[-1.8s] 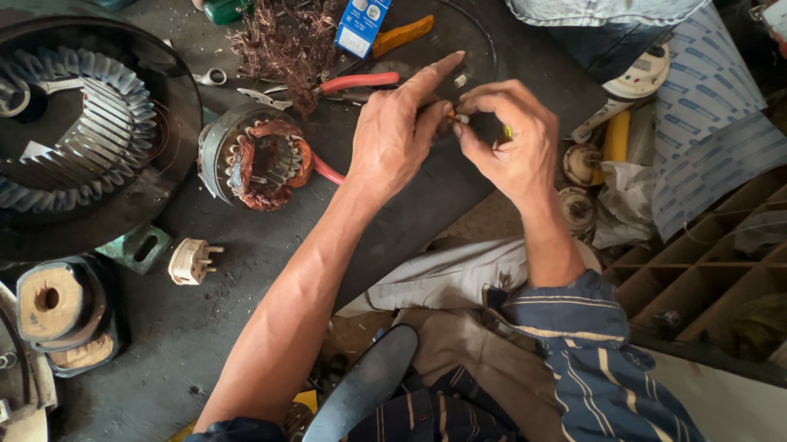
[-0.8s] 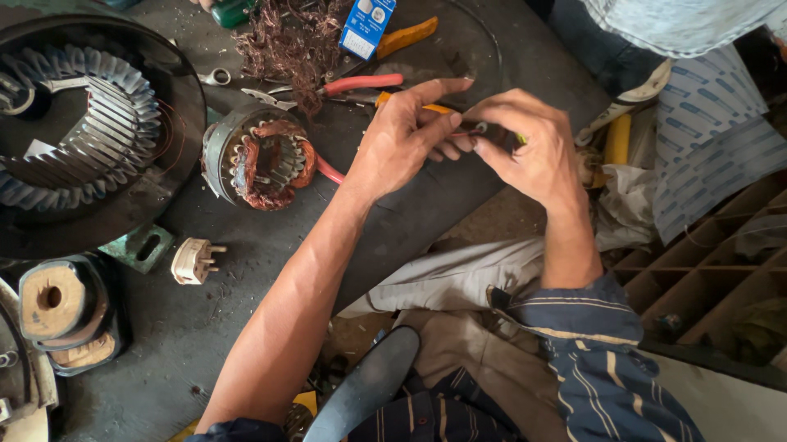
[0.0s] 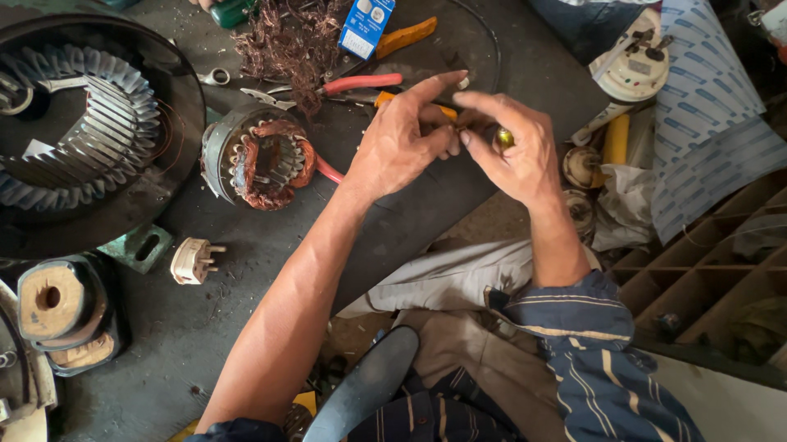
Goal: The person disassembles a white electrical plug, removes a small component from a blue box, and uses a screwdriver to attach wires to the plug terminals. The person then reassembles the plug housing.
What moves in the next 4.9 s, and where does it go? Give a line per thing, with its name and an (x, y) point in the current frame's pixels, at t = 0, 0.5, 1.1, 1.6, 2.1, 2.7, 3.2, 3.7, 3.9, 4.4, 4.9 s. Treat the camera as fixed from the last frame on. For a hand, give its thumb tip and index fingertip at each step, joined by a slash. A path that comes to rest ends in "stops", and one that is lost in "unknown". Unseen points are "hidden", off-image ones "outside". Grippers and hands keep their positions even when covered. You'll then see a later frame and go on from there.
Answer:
yellow-handled screwdriver: (505, 138) (530, 137) (561, 137) (550, 138) (536, 158) (520, 179) (520, 169) (519, 157) (519, 152) (528, 144) (494, 179)
left hand: (447, 139)/(461, 73) (440, 130)/(461, 79) (472, 148)/(497, 79) (482, 140)/(488, 74) (474, 133)/(473, 63) (474, 131)/(472, 54) (472, 129)/(464, 53) (474, 129)/(461, 52) (474, 128)/(460, 51) (473, 128)/(459, 50) (467, 126)/(455, 50)
right hand: (465, 135)/(461, 98) (467, 143)/(467, 131) (505, 133)/(510, 120) (498, 139)/(508, 123) (477, 146)/(496, 123) (508, 111)/(497, 145) (485, 122)/(497, 117) (482, 120)/(490, 110) (485, 125)/(488, 110) (484, 126)/(487, 115) (475, 126)/(477, 121)

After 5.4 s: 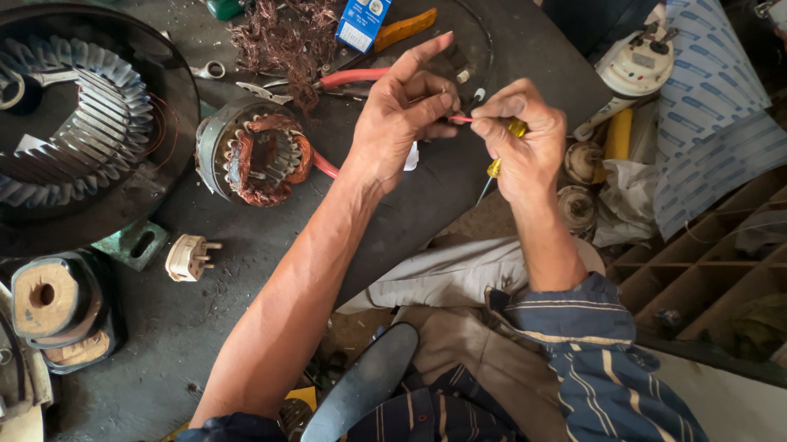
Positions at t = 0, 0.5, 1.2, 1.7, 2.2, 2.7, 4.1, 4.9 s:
yellow-handled screwdriver: (497, 165) (496, 158) (488, 154) (479, 129) (472, 131) hidden (495, 193) hidden
white plug base with pins: (371, 135) (371, 135) (371, 135) (387, 132) (401, 129) (412, 145) (414, 117) (432, 125)
black cable with red wire end: (491, 49) (488, 46) (497, 30) (501, 27) (499, 31) (494, 31) (511, 25) (511, 25)
left hand: (454, 100)/(445, 35) (441, 92)/(449, 26) (405, 56)/outside (376, 114)/(397, 71) (388, 118)/(415, 65) (408, 123)/(435, 54) (432, 136)/(452, 73) (436, 146)/(457, 81)
right hand: (472, 120)/(480, 114) (480, 111)/(487, 108) (466, 111)/(470, 110) (433, 134)/(444, 117) (429, 134)/(434, 120) (421, 139)/(425, 124) (492, 117)/(462, 88) (554, 93)/(574, 71)

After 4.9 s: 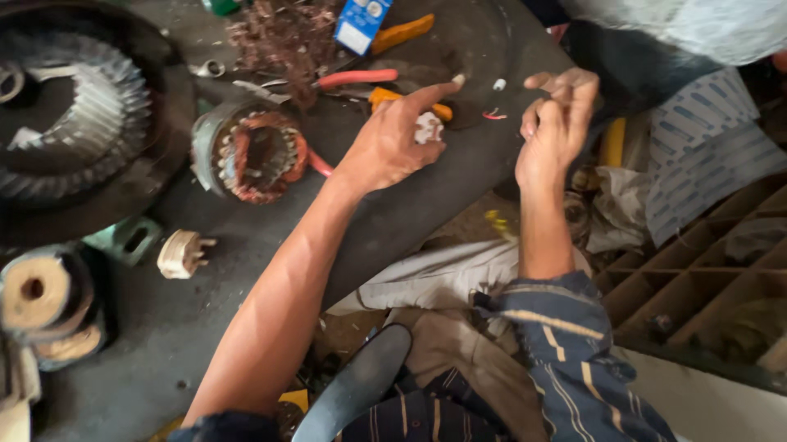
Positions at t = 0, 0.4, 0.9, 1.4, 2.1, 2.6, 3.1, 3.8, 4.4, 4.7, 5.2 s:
yellow-handled screwdriver: hidden hidden hidden hidden hidden hidden hidden (582, 209) (513, 269) (445, 300) (343, 429)
white plug base with pins: (427, 128) (426, 131) (451, 139) (460, 153) hidden hidden hidden (454, 158) hidden hidden hidden
left hand: (430, 149)/(452, 86) (434, 148)/(448, 90) (452, 147)/(467, 96) (452, 155)/(476, 98) unknown
right hand: (545, 100)/(565, 80) (620, 164)/(629, 156) (672, 262)/(679, 246) (626, 286)/(628, 275) (480, 218)/(479, 215) (479, 214)/(477, 215) (485, 196)/(478, 192) (571, 214)/(592, 210) (501, 312)/(482, 296) (447, 335)/(415, 316) outside

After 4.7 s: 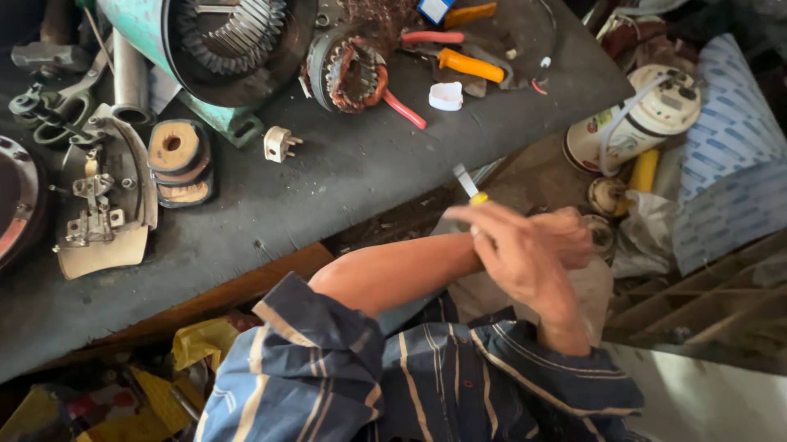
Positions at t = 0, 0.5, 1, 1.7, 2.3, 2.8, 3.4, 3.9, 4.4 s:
yellow-handled screwdriver: (477, 198) (383, 269) (598, 253) (558, 195) (504, 156) (500, 153) (501, 146) (501, 139) (494, 132)
white plug base with pins: hidden hidden hidden (452, 166) (434, 148) stops
left hand: (580, 274)/(566, 264) (589, 299)/(573, 292) (548, 270)/(550, 265) (462, 190)/(484, 104) (451, 162)/(455, 89) (451, 163)/(456, 90) (451, 171)/(445, 88) stops
right hand: (474, 229)/(449, 210) (412, 311)/(374, 294) (571, 246)/(571, 226) (553, 197)/(590, 196) (499, 160)/(534, 156) (495, 158)/(529, 146) (491, 151)/(521, 152) (486, 144)/(521, 114) (482, 141)/(516, 111)

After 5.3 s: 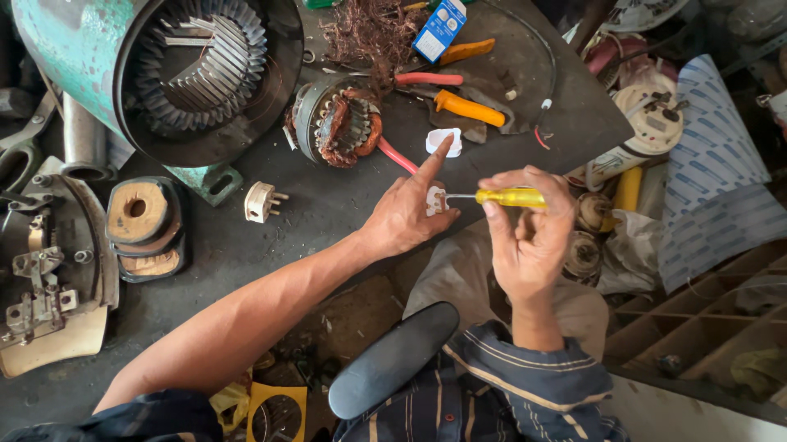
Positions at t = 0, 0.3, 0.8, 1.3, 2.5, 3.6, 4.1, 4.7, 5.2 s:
yellow-handled screwdriver: (499, 196) (498, 203) (581, 170) (547, 154) (494, 191) (455, 183) stops
white plug base with pins: (435, 200) (434, 200) (424, 193) (423, 188) (413, 172) (409, 175) (413, 178) stops
black cable with red wire end: (553, 60) (553, 60) (553, 60) (552, 56) (500, 85) (492, 79) (497, 107) (491, 92) (492, 92)
left hand: (453, 221)/(444, 135) (452, 219)/(444, 134) (446, 212)/(435, 134) (448, 209)/(440, 131) (435, 194)/(424, 119) (431, 199)/(430, 121) (430, 204)/(434, 122) stops
right hand: (486, 203)/(529, 173) (481, 206)/(528, 180) (559, 160)/(572, 136) (526, 152)/(526, 133) (459, 173)/(460, 164) (441, 174)/(447, 159) (444, 181)/(446, 161) (436, 186)/(447, 165) (439, 189)/(445, 157)

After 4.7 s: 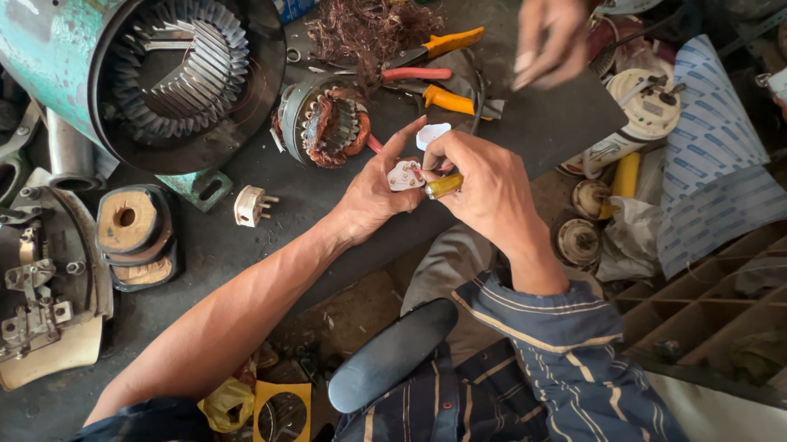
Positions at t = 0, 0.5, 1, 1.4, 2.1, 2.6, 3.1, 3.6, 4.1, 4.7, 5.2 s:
yellow-handled screwdriver: (441, 185) (441, 182) (445, 181) (458, 186) (468, 209) (503, 194) (514, 194) (490, 195) (481, 196) (454, 184) (461, 183)
left hand: (422, 202)/(422, 119) (425, 202)/(426, 120) (426, 202)/(425, 119) (427, 187)/(425, 121) (424, 192)/(426, 117) (415, 179)/(410, 101) (414, 185)/(410, 98) (416, 187)/(413, 99) (415, 189)/(410, 101) stops
right hand: (427, 182)/(436, 162) (430, 186)/(435, 154) (424, 179)/(434, 153) (435, 179)/(433, 151) (440, 189)/(444, 164) (469, 171)/(475, 157) (497, 198)/(530, 180) (474, 199)/(504, 184) (466, 197)/(487, 183) (452, 181)/(471, 179) (444, 194)/(452, 173)

